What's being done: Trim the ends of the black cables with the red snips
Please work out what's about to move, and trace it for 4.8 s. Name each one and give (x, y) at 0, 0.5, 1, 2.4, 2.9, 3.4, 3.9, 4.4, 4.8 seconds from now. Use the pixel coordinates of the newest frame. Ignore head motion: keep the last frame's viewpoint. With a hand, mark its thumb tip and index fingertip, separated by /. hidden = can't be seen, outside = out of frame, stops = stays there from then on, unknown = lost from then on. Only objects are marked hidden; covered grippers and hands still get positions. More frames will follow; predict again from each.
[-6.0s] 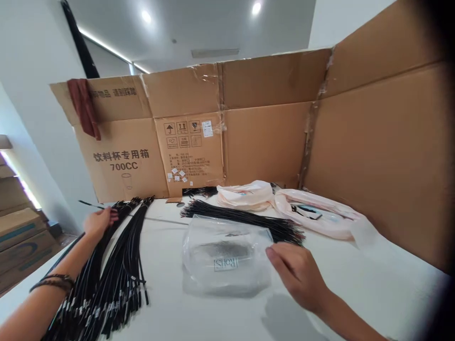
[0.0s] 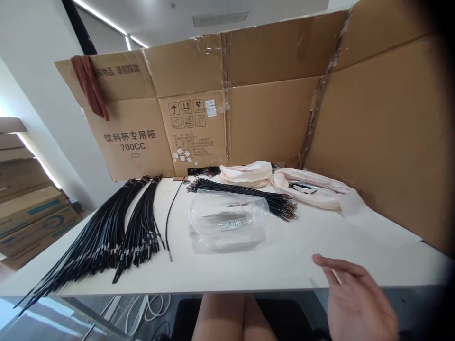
single black cable: (168, 213) (168, 213) (168, 213) (168, 213) (165, 195) (128, 151) (159, 176) (180, 193) (193, 155)
right hand: (330, 275)/(316, 267) (344, 260)/(300, 275) (247, 253)/(249, 214) (363, 236)/(328, 231) (328, 217)/(341, 230) (244, 191)/(248, 189) (235, 199)/(238, 199) (239, 205)/(238, 196) (230, 196)/(232, 196)

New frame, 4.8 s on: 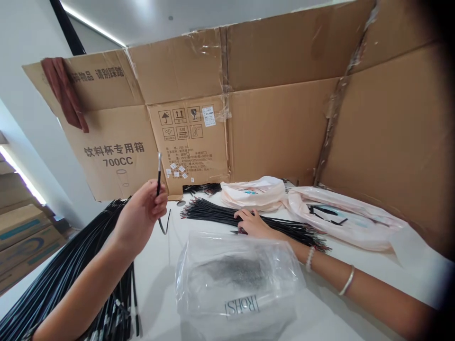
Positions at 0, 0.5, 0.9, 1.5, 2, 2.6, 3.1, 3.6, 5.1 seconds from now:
single black cable: (161, 222) hidden (201, 201) (217, 206) (219, 199) (217, 193) (215, 195) (222, 199) (187, 212)
red snips: hidden hidden (250, 196) (254, 204) (257, 199) (252, 203) (250, 211) (258, 198) (248, 212)
left hand: (159, 184)/(161, 192) (144, 166)/(152, 171) (197, 208)/(199, 218) (214, 216)/(215, 221) (216, 208)/(215, 209) (213, 204)/(213, 202) (223, 200)/(221, 203) (226, 208)/(224, 208) (228, 210)/(232, 197)
right hand: (234, 229)/(236, 227) (233, 232)/(240, 233) (245, 174)/(242, 189) (228, 222)/(238, 211) (232, 205)/(242, 208) (236, 201)/(235, 197) (233, 200)/(233, 199) (236, 193)/(239, 184) (239, 202)/(237, 197)

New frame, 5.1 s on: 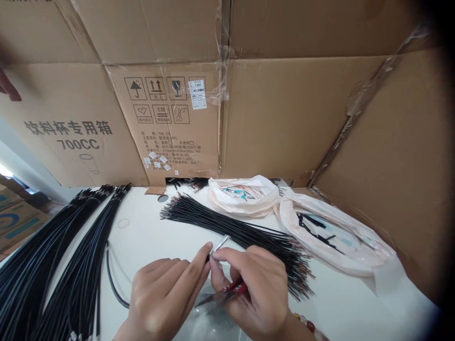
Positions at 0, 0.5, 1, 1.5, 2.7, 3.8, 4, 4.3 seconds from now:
single black cable: (128, 305) (125, 299) (130, 299) (124, 297) (123, 292) (124, 293) (128, 286) (130, 286)
red snips: (226, 293) (266, 272) (236, 248) (235, 244) (245, 239) (244, 241) (229, 230) (239, 233)
left hand: (202, 263)/(210, 248) (201, 258)/(203, 253) (199, 265)/(206, 261) (204, 256)/(213, 239) (199, 256)/(208, 242) (199, 259)/(207, 248) (200, 256)/(206, 246) (201, 265)/(210, 256)
right hand: (217, 263)/(215, 258) (228, 258)/(234, 271) (206, 259)/(212, 275) (213, 256)/(233, 271) (217, 246)/(225, 252) (212, 247)/(221, 251) (211, 244)/(221, 250) (215, 250)/(209, 249)

